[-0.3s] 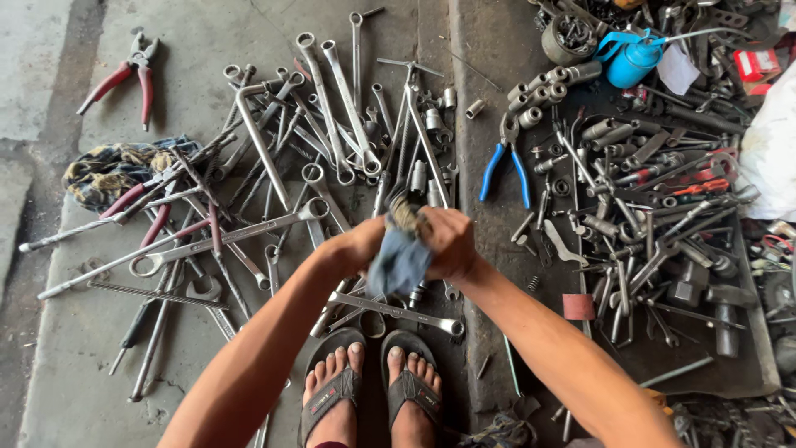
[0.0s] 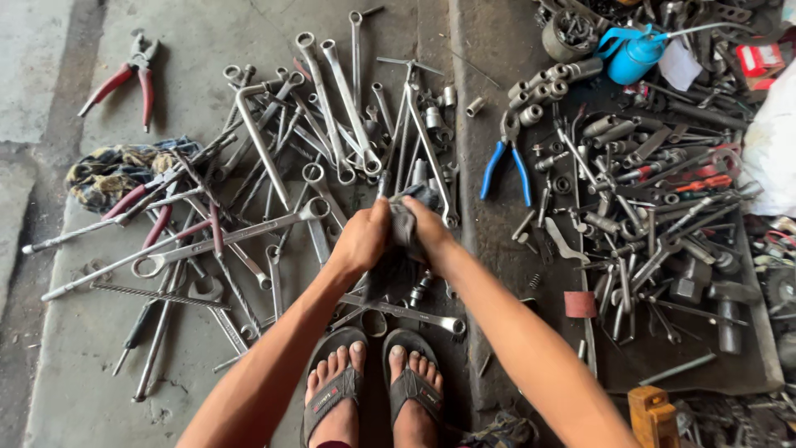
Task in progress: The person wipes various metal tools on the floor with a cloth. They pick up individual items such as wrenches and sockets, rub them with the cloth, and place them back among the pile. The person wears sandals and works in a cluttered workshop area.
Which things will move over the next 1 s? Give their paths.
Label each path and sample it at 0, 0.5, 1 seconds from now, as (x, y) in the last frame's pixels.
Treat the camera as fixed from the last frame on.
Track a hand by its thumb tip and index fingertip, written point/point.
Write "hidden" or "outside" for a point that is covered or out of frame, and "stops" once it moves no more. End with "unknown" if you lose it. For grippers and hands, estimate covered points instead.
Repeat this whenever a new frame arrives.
blue-grey cloth rag: (405, 230) (383, 214) (431, 257)
left hand: (381, 199)/(383, 233) (343, 196)/(378, 201) (426, 217)/(423, 231)
right hand: (404, 201)/(391, 221) (383, 246)/(407, 216) (438, 234)/(430, 228)

